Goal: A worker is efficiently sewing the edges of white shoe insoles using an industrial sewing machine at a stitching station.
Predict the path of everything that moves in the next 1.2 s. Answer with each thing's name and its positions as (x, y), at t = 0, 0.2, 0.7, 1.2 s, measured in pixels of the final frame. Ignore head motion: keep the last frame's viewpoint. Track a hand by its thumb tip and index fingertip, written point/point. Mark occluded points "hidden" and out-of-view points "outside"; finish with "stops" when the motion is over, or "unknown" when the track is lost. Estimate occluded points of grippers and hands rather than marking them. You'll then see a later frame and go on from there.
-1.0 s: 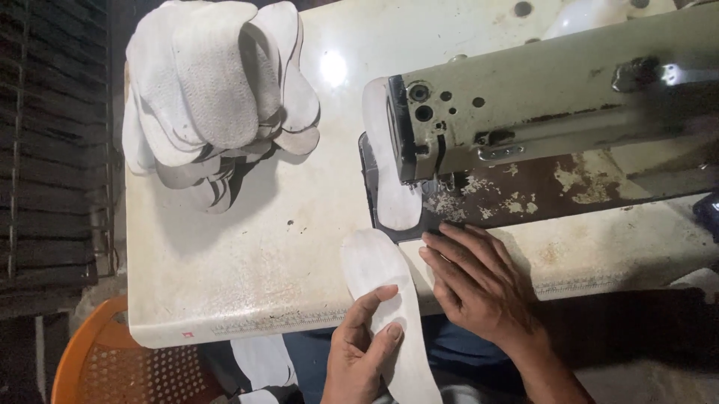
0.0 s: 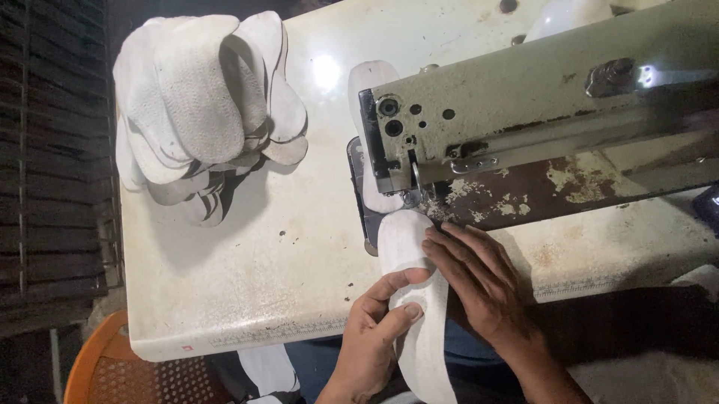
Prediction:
white shoe insole: (418, 307) (419, 301) (419, 284) (408, 277)
left hand: (417, 307)/(424, 277) (419, 300)/(424, 270) (419, 280)/(422, 253) (413, 342)/(419, 320)

